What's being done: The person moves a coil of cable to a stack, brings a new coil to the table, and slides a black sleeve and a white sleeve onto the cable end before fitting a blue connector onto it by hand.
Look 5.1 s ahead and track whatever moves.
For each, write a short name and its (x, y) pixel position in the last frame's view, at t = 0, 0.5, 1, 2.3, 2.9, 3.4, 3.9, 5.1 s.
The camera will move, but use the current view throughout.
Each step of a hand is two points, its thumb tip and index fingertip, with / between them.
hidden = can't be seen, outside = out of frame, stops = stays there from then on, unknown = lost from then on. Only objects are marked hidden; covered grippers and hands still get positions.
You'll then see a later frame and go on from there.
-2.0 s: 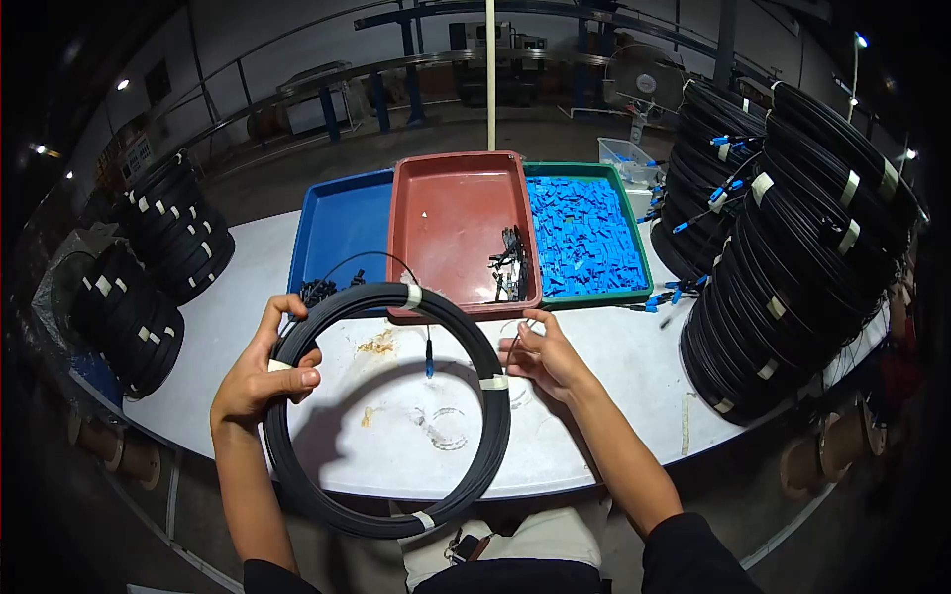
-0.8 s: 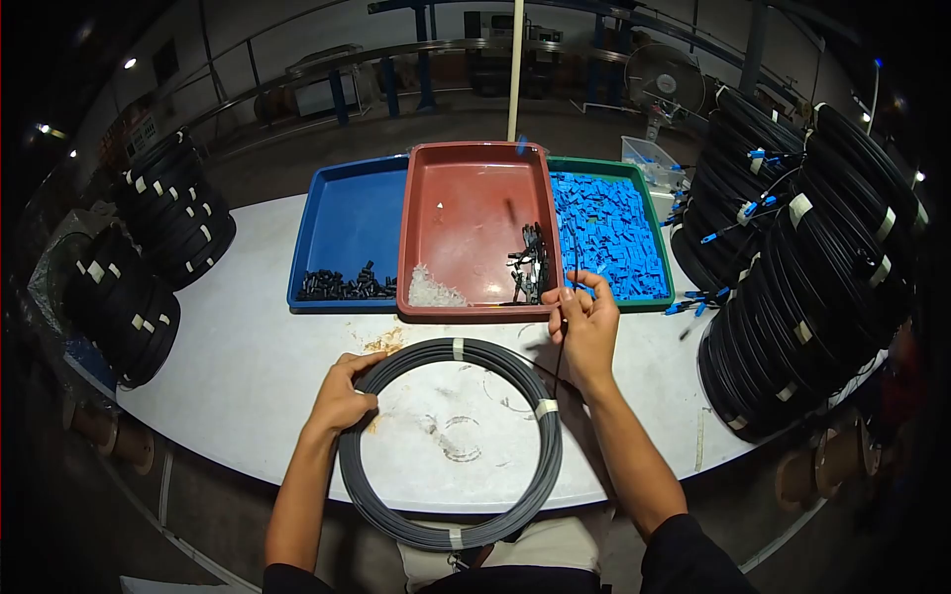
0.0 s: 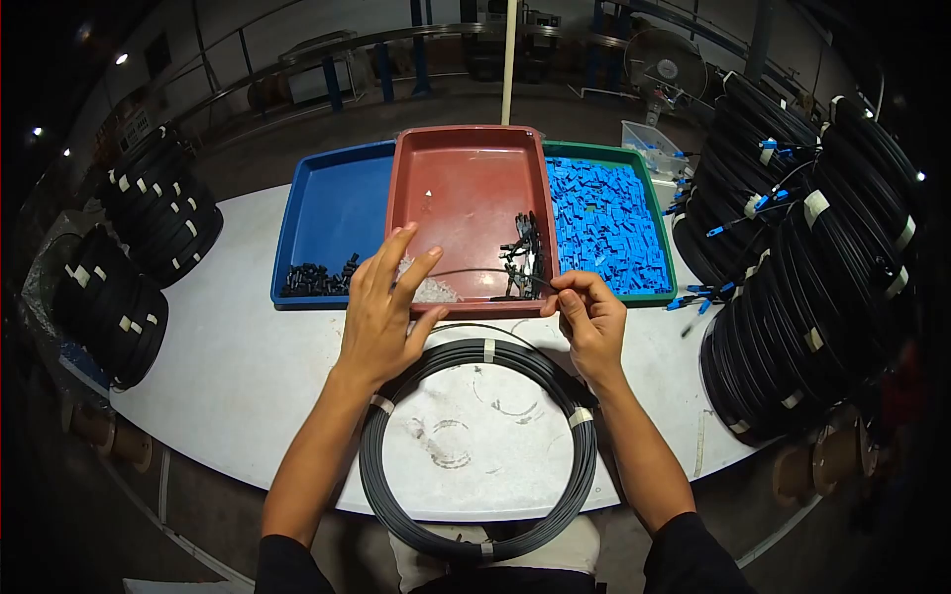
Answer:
black cable coil with blue connectors: (478, 450) (479, 448) (477, 449) (480, 444) (658, 106) (792, 46) (783, 123) (784, 128)
left hand: (435, 307)/(432, 246) (389, 324)/(411, 299) (395, 349)/(402, 331) (388, 440)/(371, 388) (451, 36)/(443, 10) outside (738, 70)/(720, 48) (739, 65)/(696, 52)
right hand: (563, 289)/(553, 283) (546, 341)/(543, 337) (561, 339)/(555, 333) (572, 456)/(593, 400) (824, 130)/(802, 66) (845, 70)/(839, 52) (829, 138)/(825, 120) (827, 141)/(827, 139)

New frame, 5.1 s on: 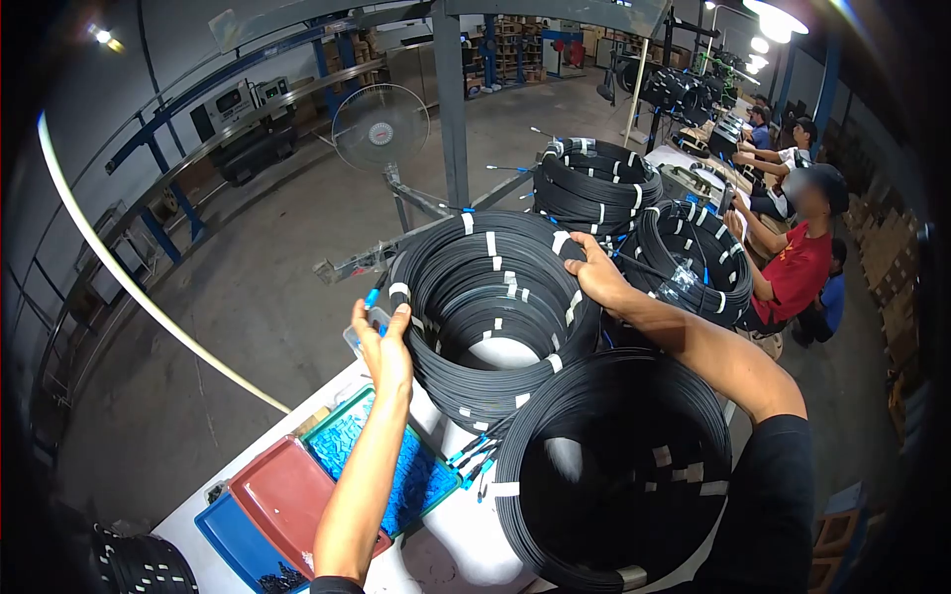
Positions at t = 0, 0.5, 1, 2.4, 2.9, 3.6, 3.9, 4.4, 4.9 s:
black cable coil with blue connectors: (495, 298) (494, 299) (492, 300) hidden hidden hidden (443, 364) stops
left hand: (403, 304)/(354, 298) (400, 303)/(389, 290) (392, 305)/(379, 298) unknown

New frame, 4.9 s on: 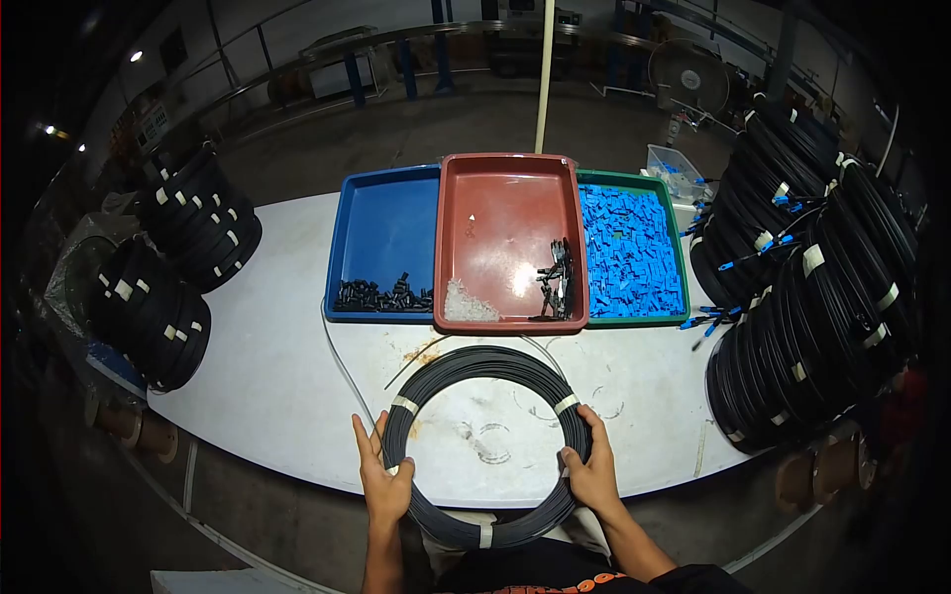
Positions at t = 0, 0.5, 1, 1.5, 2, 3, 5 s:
black cable coil with bare ends: (487, 447) (489, 444) (485, 442) (486, 441) (487, 442) (491, 442) (488, 423)
left hand: (407, 462)/(352, 415) (384, 425)/(364, 403) (329, 402)/(323, 397) (335, 397)/(332, 390) (409, 385)/(410, 381) (439, 394)/(450, 360) (361, 276)/(368, 264)
right hand: (568, 450)/(583, 408) (558, 360)/(561, 345) (539, 343)/(540, 342) (553, 340)/(553, 340) (543, 344)/(542, 343) (534, 336)/(538, 330) (470, 346)/(474, 345)

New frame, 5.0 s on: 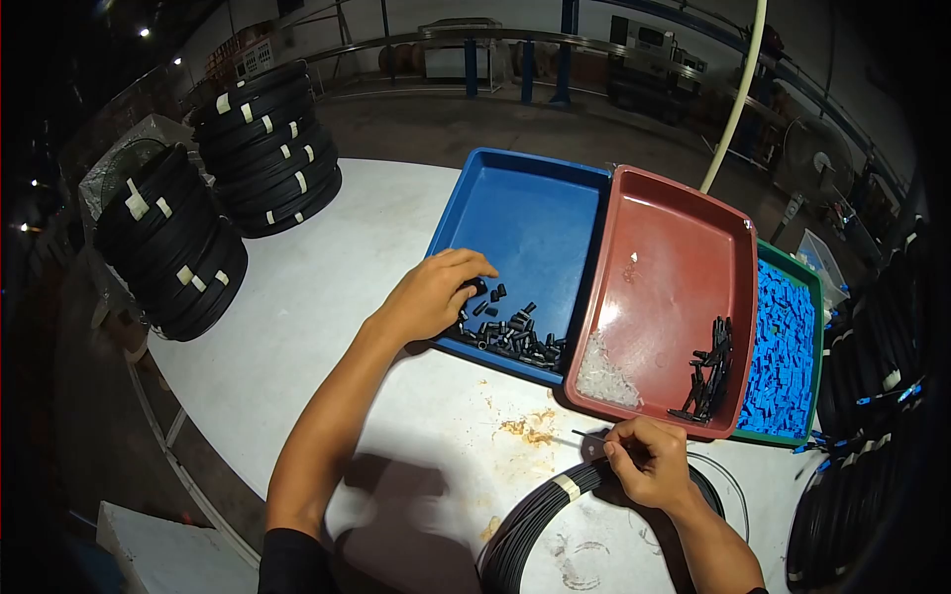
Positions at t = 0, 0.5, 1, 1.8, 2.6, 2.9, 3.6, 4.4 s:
black cable coil with bare ends: (602, 552) (602, 552) (607, 553) (628, 576) (649, 574) stops
small black sleeve: hidden hidden (492, 300) (674, 414) (689, 462) (684, 461) (688, 465) (696, 485)
left hand: (474, 291)/(489, 278) (498, 327)/(502, 314) (506, 317)/(502, 311) (673, 421)/(673, 404) (682, 469)/(688, 455) (675, 469)/(681, 455) (680, 469)/(685, 456) (684, 493)/(695, 477)
right hand: (610, 444)/(614, 443) (609, 444)/(613, 443) (607, 442)/(610, 439) (686, 469)/(684, 462) (719, 470)/(720, 471) (714, 471)/(715, 469) (720, 474)/(722, 472) (712, 486)/(716, 483)

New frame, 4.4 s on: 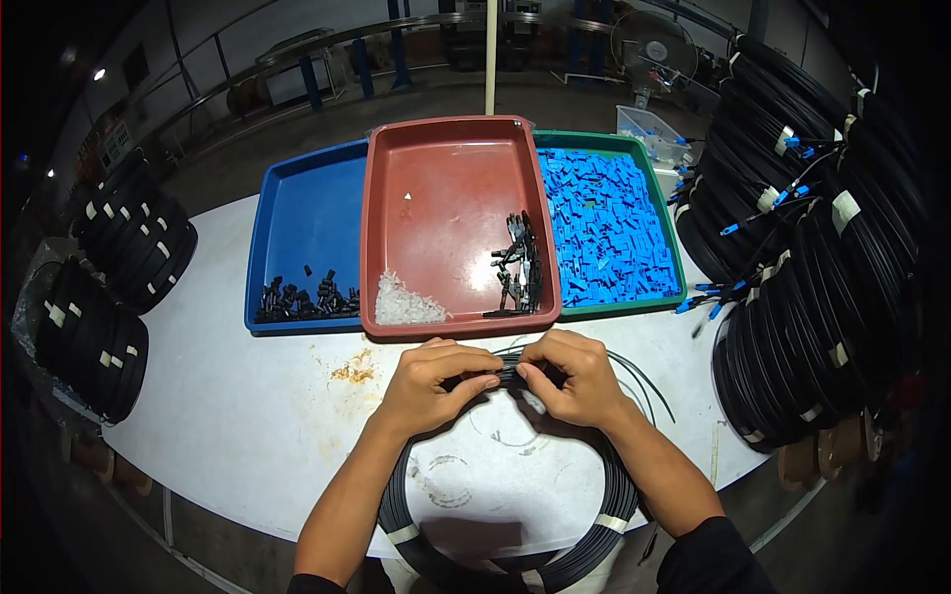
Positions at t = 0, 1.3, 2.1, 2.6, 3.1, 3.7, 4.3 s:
black cable coil with bare ends: (507, 477) (515, 472) (516, 465) (509, 439) (512, 436) (507, 455) (512, 476)
black connector body: hidden hidden hidden hidden (517, 220) (508, 228) (480, 352)
left hand: (496, 382)/(498, 363) (494, 389)/(487, 386) (500, 264)/(499, 250) (521, 223)/(515, 202) (524, 230)/(516, 212) (509, 226)/(515, 221) (480, 361)/(488, 330)
right hand: (527, 367)/(530, 363) (509, 391)/(504, 378) (517, 387)/(513, 378) stops

